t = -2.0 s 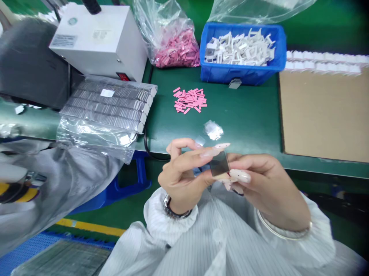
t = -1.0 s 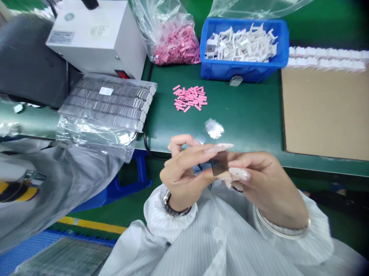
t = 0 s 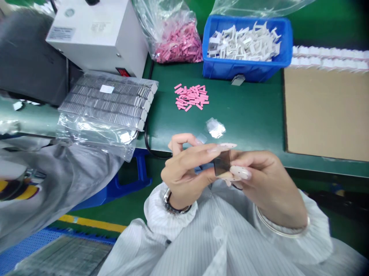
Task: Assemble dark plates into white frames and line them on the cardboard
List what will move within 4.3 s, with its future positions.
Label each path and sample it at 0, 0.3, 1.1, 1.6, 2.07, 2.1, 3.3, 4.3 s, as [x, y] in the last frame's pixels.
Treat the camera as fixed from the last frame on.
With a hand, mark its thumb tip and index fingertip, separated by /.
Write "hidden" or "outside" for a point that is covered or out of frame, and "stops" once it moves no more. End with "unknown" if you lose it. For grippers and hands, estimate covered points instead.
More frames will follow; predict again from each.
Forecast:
dark glass plate: [222, 163] [224, 163] [212, 153] [204, 156] [210, 158] [211, 159] [217, 168] [209, 163]
clear protective film: hidden hidden [239, 116] [214, 128] hidden hidden hidden hidden
left hand: [235, 175]/[229, 153] [231, 173]/[234, 156] [220, 167]/[212, 142] [212, 172]/[203, 146] [213, 174]/[208, 144] [214, 174]/[209, 143] [203, 162]/[228, 172] [198, 158]/[228, 164]
right hand: [229, 169]/[232, 176] [226, 166]/[232, 165] [249, 112]/[249, 120] [219, 136]/[215, 130] [222, 157]/[220, 131] [222, 164]/[221, 135] [215, 188]/[219, 154] [224, 166]/[244, 167]

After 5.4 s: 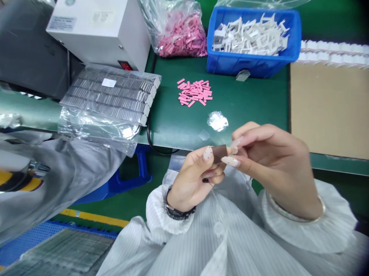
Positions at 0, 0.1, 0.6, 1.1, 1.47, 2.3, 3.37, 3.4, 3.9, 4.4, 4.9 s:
dark glass plate: [219, 154] [219, 154] [222, 157] [213, 152] [213, 157] [160, 158] [149, 164] [148, 163] [104, 172] hidden hidden
white plastic frame: hidden hidden hidden hidden hidden hidden hidden hidden [113, 166] [75, 188] [60, 183]
clear protective film: hidden hidden hidden [240, 103] [216, 117] [216, 117] hidden hidden hidden hidden hidden
left hand: [210, 145]/[232, 157] [212, 146]/[233, 158] [218, 149]/[233, 160] [207, 143]/[230, 156] [205, 147]/[232, 160] [147, 154]/[171, 152] [136, 158]/[162, 157] [135, 159]/[162, 157] [94, 171]/[104, 168] [101, 174]/[102, 167] [96, 178]/[92, 168]
right hand: [226, 163]/[238, 153] [228, 165]/[234, 152] [225, 161]/[238, 160] [253, 102]/[261, 104] [216, 124]/[218, 124] [214, 127]/[216, 122] [248, 21]/[247, 29] [251, 18]/[249, 23] [99, 154]/[99, 163] [68, 183]/[75, 181] [59, 174]/[49, 180]

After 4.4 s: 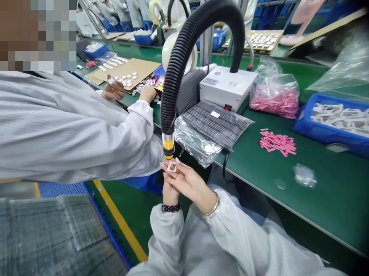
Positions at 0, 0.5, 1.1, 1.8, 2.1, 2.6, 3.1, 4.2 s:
dark glass plate: hidden hidden [172, 162] [152, 174] [148, 178] [151, 179] [216, 181] [282, 196]
white plastic frame: [172, 166] [171, 159] [192, 149] [172, 159] [170, 158] [171, 162] [244, 188] [261, 189]
left hand: [175, 166]/[179, 161] [167, 166]/[172, 158] [178, 162]/[174, 160] [156, 175]/[150, 173] [147, 180]/[144, 178] [145, 175]/[153, 176] [209, 170]/[227, 179] [242, 177]/[255, 174]
right hand: [173, 161]/[172, 162] [171, 153]/[170, 154] [192, 143]/[188, 144] [173, 152]/[169, 153] [170, 150]/[166, 152] [172, 156]/[168, 158] [244, 198]/[261, 186] [278, 205]/[272, 189]

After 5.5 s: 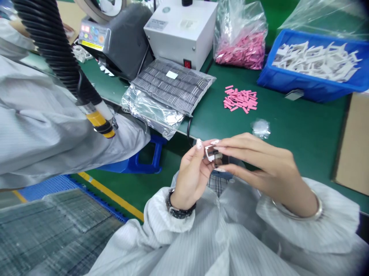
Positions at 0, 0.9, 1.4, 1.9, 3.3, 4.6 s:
dark glass plate: [217, 157] [218, 151] [217, 149] [212, 143] [226, 136] [240, 150]
white plastic frame: [212, 153] [216, 151] [216, 149] [212, 143] [226, 137] [240, 151]
white backing plate: [295, 94] [295, 94] [295, 94] [295, 94] [292, 94] [258, 143]
left hand: [203, 140]/[214, 142] [211, 142]/[218, 145] [210, 141]/[219, 147] [203, 135]/[220, 144] [213, 131]/[235, 131] [232, 144]/[251, 148]
right hand: [221, 167]/[216, 156] [219, 156]/[217, 152] [216, 149]/[218, 154] [213, 144]/[215, 148] [290, 95]/[297, 93] [263, 137]/[261, 138]

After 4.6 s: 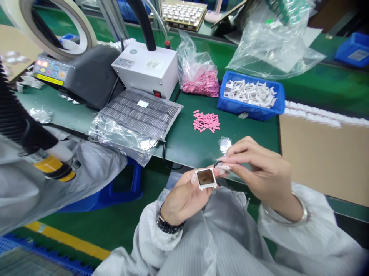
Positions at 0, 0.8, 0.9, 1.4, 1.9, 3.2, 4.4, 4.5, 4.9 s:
dark glass plate: [206, 178] [196, 172] [197, 173] [193, 170] [189, 168] hidden hidden hidden hidden
white plastic frame: [206, 179] [196, 173] [197, 173] [193, 171] [189, 168] [213, 180] [204, 176] [204, 177] [209, 179]
white backing plate: [222, 166] [211, 163] [213, 164] [208, 161] [205, 159] [213, 178] [204, 173] [205, 175] [209, 176]
clear protective film: hidden hidden hidden [219, 168] [227, 143] hidden hidden hidden hidden
left hand: [198, 174]/[215, 174] [187, 167]/[203, 166] [188, 168]/[202, 166] [183, 166]/[200, 166] [179, 162]/[197, 163] [203, 174]/[219, 173] [194, 170]/[210, 169] [193, 171]/[212, 173] [198, 172]/[217, 175]
right hand: [223, 163]/[220, 165] [215, 167]/[212, 163] [213, 163]/[214, 162] [218, 174]/[221, 178] [227, 137]/[232, 136] [211, 188]/[209, 171] [210, 126]/[215, 128] [211, 126]/[215, 128] [211, 123]/[214, 124]

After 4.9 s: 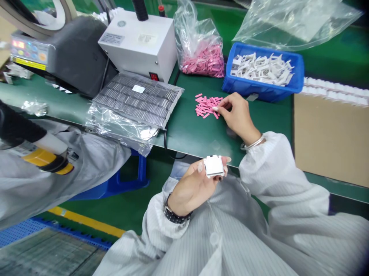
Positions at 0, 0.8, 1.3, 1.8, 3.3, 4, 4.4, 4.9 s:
white plastic frame: [214, 168] [213, 164] [214, 165] [207, 162] [214, 160] [214, 159] [219, 175] [208, 168]
white backing plate: [214, 165] [212, 161] [214, 163] [207, 159] [214, 158] [213, 157] [219, 172] [208, 167]
pink rubber strip: hidden hidden hidden [217, 106] [218, 165] [217, 163] [223, 178] [212, 176]
left hand: [201, 161]/[223, 163] [205, 159]/[218, 156] [207, 162]/[220, 158] [200, 158]/[213, 154] [206, 154]/[218, 153] [206, 156]/[217, 153] [216, 174]/[221, 163] [208, 175]/[205, 157]
right hand: [214, 107]/[218, 109] [215, 107]/[214, 105] [212, 107]/[214, 108] [217, 105]/[223, 109] [240, 172]/[226, 158] [221, 173]/[221, 148] [218, 178]/[204, 161] [222, 185]/[214, 171]

